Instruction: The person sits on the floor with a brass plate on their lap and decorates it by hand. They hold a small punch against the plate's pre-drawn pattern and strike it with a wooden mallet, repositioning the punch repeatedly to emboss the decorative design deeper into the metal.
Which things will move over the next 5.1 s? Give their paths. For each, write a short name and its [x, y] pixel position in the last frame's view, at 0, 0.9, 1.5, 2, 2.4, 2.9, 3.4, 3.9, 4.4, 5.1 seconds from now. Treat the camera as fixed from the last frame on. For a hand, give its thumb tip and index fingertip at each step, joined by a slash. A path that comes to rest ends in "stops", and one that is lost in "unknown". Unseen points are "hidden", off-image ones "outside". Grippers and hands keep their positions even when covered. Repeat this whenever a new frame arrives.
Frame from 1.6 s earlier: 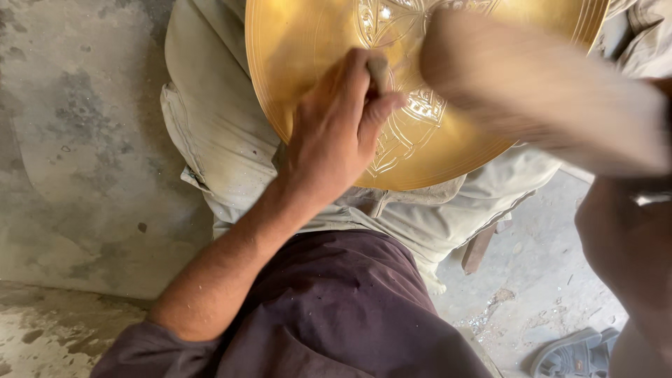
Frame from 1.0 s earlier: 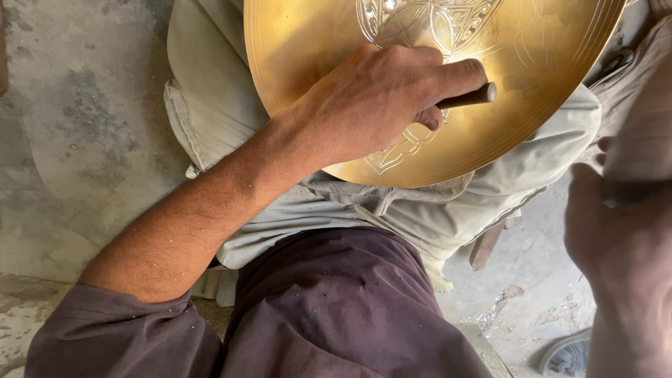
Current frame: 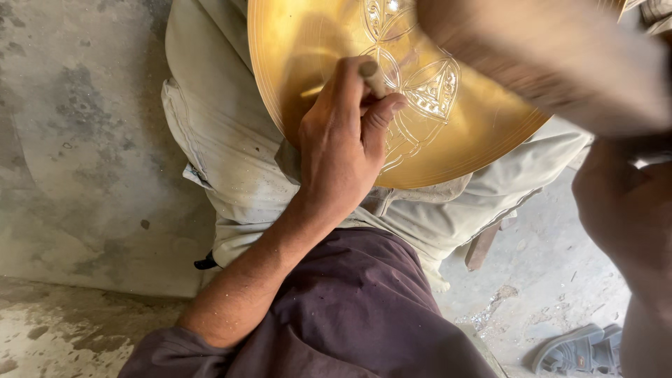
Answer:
small metal punch: [377, 86] [386, 99] [371, 112] [362, 120] [354, 108] [352, 110] [378, 97] [375, 104] [357, 127] [453, 125]
wooden mallet stick: [572, 58] [542, 76] [595, 85] [522, 73] [535, 77] [497, 46] [606, 55] [551, 39] [485, 92] [576, 187]
left hand: [408, 97]/[385, 76] [410, 106]/[382, 99] [403, 120]/[375, 104] [396, 121]/[371, 113] [384, 116]/[355, 96] [385, 115]/[359, 102] [401, 114]/[378, 90] [395, 119]/[374, 98] [381, 125]/[361, 116] [447, 143]/[471, 114]
right hand: [607, 133]/[618, 111] [627, 88]/[614, 45] [624, 128]/[623, 82] [625, 122]/[620, 79] [610, 121]/[612, 64] [601, 111]/[597, 49] [608, 93]/[594, 22] [601, 86]/[582, 36] [571, 91]/[543, 52] [519, 213]/[550, 201]

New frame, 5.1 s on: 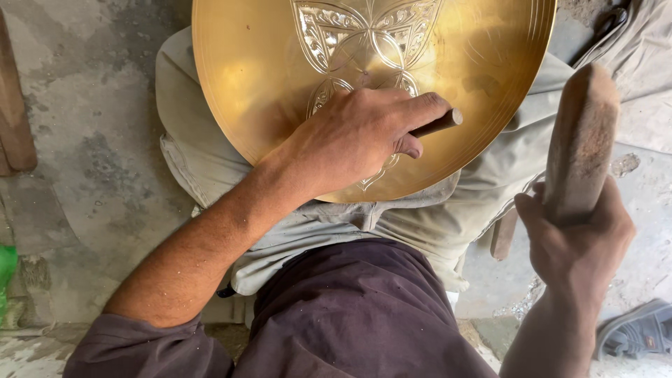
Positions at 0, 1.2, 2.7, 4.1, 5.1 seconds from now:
small metal punch: [426, 127] [420, 141] [202, 226] [423, 129] [384, 135]
wooden mallet stick: [578, 163] [547, 166] [518, 194] [632, 111] [494, 92]
left hand: [425, 146]/[441, 113] [410, 146]/[429, 128] [198, 189]/[179, 186] [415, 148]/[429, 117] [399, 149]/[383, 128]
right hand: [522, 198]/[554, 181] [530, 185]/[556, 165] [482, 192]/[495, 184] [566, 139]/[612, 110] [566, 96]/[535, 77]

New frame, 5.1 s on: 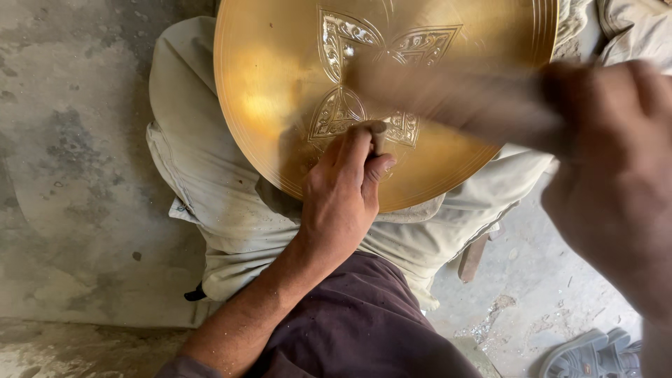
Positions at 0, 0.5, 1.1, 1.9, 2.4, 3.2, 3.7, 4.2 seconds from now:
small metal punch: [377, 141] [359, 160] [363, 162] [428, 159] [445, 171] [436, 152] [405, 143] [419, 155]
wooden mallet stick: [504, 107] [486, 130] [486, 132] [546, 203] [506, 233] [513, 229] [561, 209] [561, 213]
left hand: [392, 158]/[378, 132] [383, 164]/[361, 155] [390, 163]/[369, 154] [418, 174]/[433, 151] [422, 155]/[458, 163] [431, 166]/[447, 149] [412, 165]/[416, 132] [426, 173]/[443, 136]
right hand: [581, 121]/[553, 95] [562, 128]/[536, 85] [555, 115]/[530, 77] [567, 219]/[579, 190] [488, 248]/[514, 238] [491, 244]/[521, 234] [495, 232]/[540, 212] [508, 210]/[555, 184]

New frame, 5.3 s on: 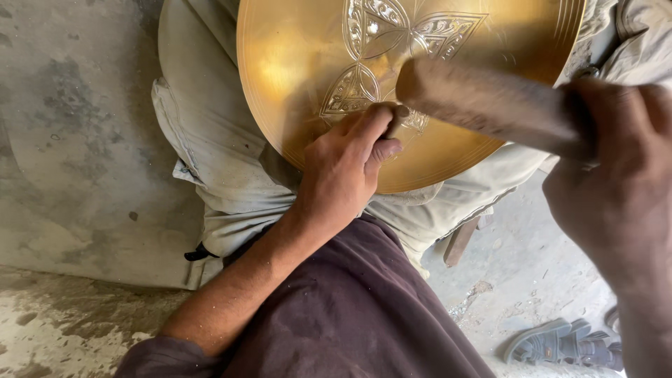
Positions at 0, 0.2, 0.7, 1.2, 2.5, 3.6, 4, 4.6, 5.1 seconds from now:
small metal punch: [393, 124] [372, 130] [356, 140] [362, 146] [420, 126] [411, 138] [389, 114] [413, 142] [398, 130]
wooden mallet stick: [536, 116] [514, 110] [484, 114] [485, 110] [547, 181] [544, 165] [558, 164] [531, 160] [536, 132]
left hand: [403, 140]/[396, 109] [390, 141]/[370, 134] [382, 141]/[358, 127] [393, 143]/[370, 127] [423, 146]/[439, 116] [417, 147]/[428, 124] [399, 135]/[386, 112] [407, 155]/[423, 129] [398, 146]/[401, 120]
right hand: [579, 126]/[570, 100] [582, 118]/[564, 89] [561, 106]/[542, 77] [550, 104]/[525, 67] [537, 201]/[566, 184] [565, 163]/[585, 151] [561, 189]/[586, 154] [544, 174]/[577, 145] [563, 157]/[575, 123]

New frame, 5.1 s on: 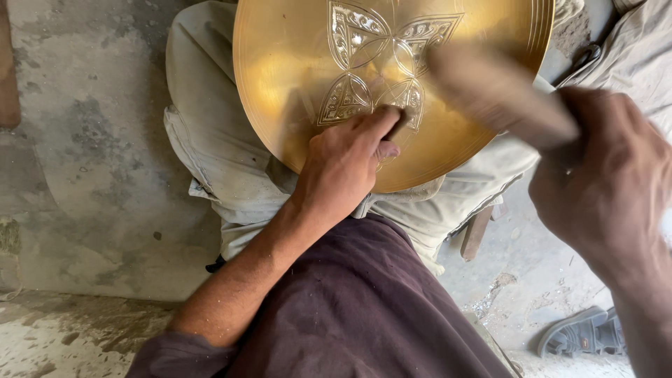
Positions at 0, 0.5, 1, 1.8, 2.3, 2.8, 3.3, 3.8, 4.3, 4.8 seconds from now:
small metal punch: [395, 127] [350, 136] [349, 144] [391, 133] [423, 161] [410, 132] [402, 135] [398, 133] [356, 131] [364, 136]
wooden mallet stick: [530, 113] [470, 93] [466, 110] [534, 114] [522, 190] [519, 192] [535, 158] [523, 154] [536, 135] [494, 111]
left hand: [397, 142]/[397, 117] [376, 145]/[350, 136] [373, 145]/[351, 153] [402, 157]/[392, 126] [411, 172]/[426, 159] [410, 150]/[421, 120] [403, 153]/[406, 127] [402, 156]/[401, 122] [378, 147]/[355, 142] [383, 152]/[362, 139]
right hand: [560, 135]/[568, 101] [510, 94]/[497, 78] [531, 110]/[509, 70] [556, 127]/[561, 91] [531, 209]/[542, 194] [498, 214]/[527, 194] [548, 152]/[566, 127] [538, 148]/[545, 133] [528, 160]/[564, 132] [534, 111]/[526, 77]

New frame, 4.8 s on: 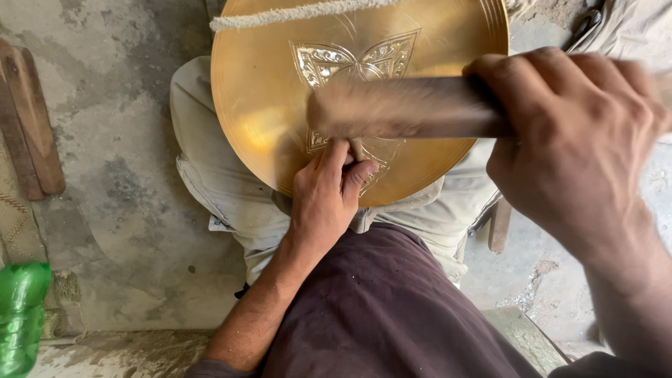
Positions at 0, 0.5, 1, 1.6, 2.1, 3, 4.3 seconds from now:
small metal punch: [357, 150] [402, 158] [397, 155] [215, 88] [199, 204] [335, 134] [404, 181]
wooden mallet stick: [472, 107] [555, 167] [511, 170] [501, 165] [502, 175] [517, 93] [521, 220]
left hand: [377, 163]/[356, 153] [396, 172]/[414, 146] [390, 168]/[405, 145] [274, 76]/[243, 84] [233, 206]/[221, 204] [353, 145]/[329, 127] [376, 174]/[404, 164]
right hand: [513, 101]/[496, 70] [531, 194]/[555, 162] [499, 197]/[512, 171] [473, 181]/[497, 156] [472, 188]/[496, 162] [531, 96]/[506, 59] [487, 228]/[519, 211]

